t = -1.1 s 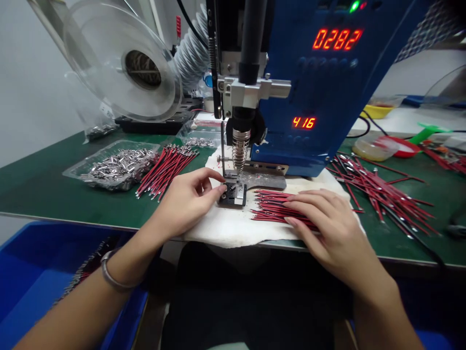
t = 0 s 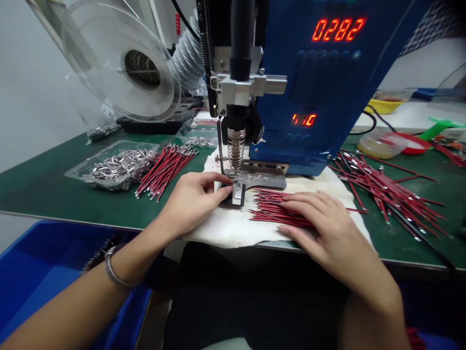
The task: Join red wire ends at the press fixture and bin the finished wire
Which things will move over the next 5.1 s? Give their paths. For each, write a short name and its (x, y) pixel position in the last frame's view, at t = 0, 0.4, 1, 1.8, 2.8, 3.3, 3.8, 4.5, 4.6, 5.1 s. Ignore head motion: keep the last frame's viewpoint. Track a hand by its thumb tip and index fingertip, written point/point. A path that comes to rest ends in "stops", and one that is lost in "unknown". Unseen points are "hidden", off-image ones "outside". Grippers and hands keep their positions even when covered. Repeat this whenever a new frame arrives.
small silver metal terminal: hidden hidden hidden hidden (196, 206) (194, 206) (192, 206) (199, 202) (200, 203) (205, 199)
left hand: (230, 188)/(230, 188) (229, 187)/(228, 188) (230, 188)/(228, 190) (209, 199)/(204, 204) (195, 204)/(191, 207) (196, 186)/(195, 193) (183, 201)/(185, 205) (192, 199)/(191, 204) (193, 200)/(192, 204) (197, 198)/(195, 203)
right hand: (281, 226)/(282, 206) (282, 226)/(283, 206) (282, 225)/(282, 205) (283, 225)/(282, 205) (284, 226)/(282, 205) (282, 217)/(281, 202) (286, 201)/(282, 192) (272, 184)/(270, 191) (269, 186)/(268, 193) (270, 189)/(266, 194)

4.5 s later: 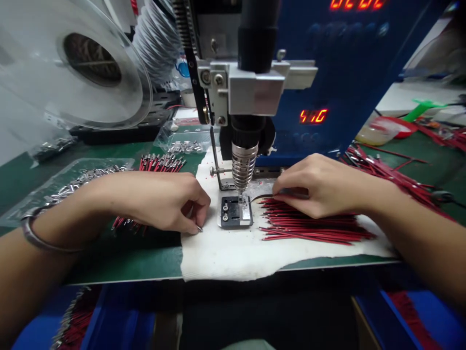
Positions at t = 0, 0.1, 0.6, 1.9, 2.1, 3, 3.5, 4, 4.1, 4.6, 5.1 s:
small silver metal terminal: (199, 229) (201, 229) (206, 224) (220, 216) (224, 213) (229, 207) (230, 206) (235, 199) (235, 199) stops
left hand: (191, 227)/(190, 234) (191, 227)/(191, 235) (197, 224)/(195, 231) (212, 212)/(202, 228) (219, 218)/(208, 227) (231, 207)/(213, 221) (232, 205)/(215, 216) (234, 202)/(221, 213) (234, 201)/(221, 211) (237, 201)/(225, 211) (237, 199)/(225, 210)
right hand: (283, 195)/(279, 201) (279, 197)/(277, 203) (280, 200)/(274, 204) (278, 199)/(272, 205) (277, 199)/(272, 204) (263, 203)/(259, 204) (261, 199)/(252, 200) (264, 198)/(256, 194) (263, 199)/(260, 196) (262, 200)/(260, 200) (260, 199)/(256, 201)

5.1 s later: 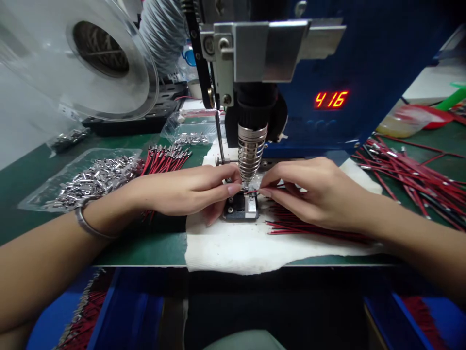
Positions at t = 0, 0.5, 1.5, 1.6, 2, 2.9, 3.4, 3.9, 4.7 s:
right hand: (267, 190)/(262, 193) (262, 191)/(260, 192) (261, 191)/(261, 194) (261, 190)/(263, 195) (261, 192)/(266, 197) (255, 192)/(267, 196) (252, 192)/(269, 199) (253, 192)/(271, 201) (261, 191)/(262, 197)

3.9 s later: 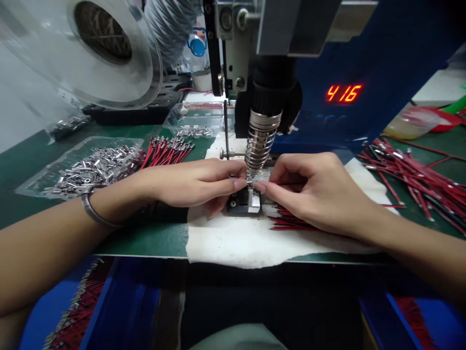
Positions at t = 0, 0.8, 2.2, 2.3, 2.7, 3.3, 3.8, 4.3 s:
left hand: (250, 185)/(232, 194) (250, 183)/(233, 193) (250, 183)/(245, 193) (249, 182)/(245, 193) (251, 183)/(243, 193) (251, 183)/(240, 193) (251, 188)/(232, 194) (253, 186)/(230, 193)
right hand: (257, 186)/(275, 195) (266, 185)/(266, 191) (266, 183)/(271, 194) (266, 183)/(270, 193) (266, 184)/(269, 194) (264, 185)/(269, 194) (266, 185)/(266, 194) (265, 184)/(265, 195)

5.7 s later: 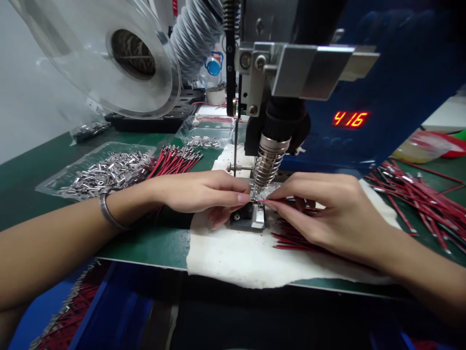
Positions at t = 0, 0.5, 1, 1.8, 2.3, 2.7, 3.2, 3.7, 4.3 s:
left hand: (257, 202)/(231, 213) (257, 209)/(226, 220) (251, 206)/(214, 213) (250, 206)/(203, 206) (233, 208)/(188, 196) (223, 183)/(201, 172) (220, 171)/(208, 163) (221, 173)/(207, 169) (221, 173)/(205, 171)
right hand: (271, 203)/(269, 208) (273, 203)/(270, 205) (273, 204)/(268, 207) (280, 204)/(269, 207) (279, 201)/(271, 207) stops

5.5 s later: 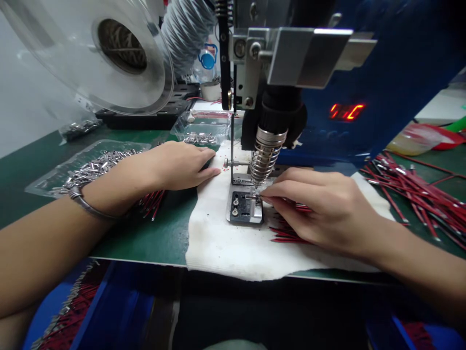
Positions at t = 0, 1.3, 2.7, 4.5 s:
small silver metal terminal: (250, 196) (251, 196) (251, 196) (273, 211)
short red wire: (288, 201) (261, 197) (262, 197) (339, 227)
left hand: (219, 170)/(202, 168) (220, 170)/(203, 171) (220, 170)/(205, 171) (199, 190)/(198, 177)
right hand: (274, 197)/(265, 199) (278, 200)/(269, 199) (275, 199)/(265, 200) (299, 221)/(293, 222)

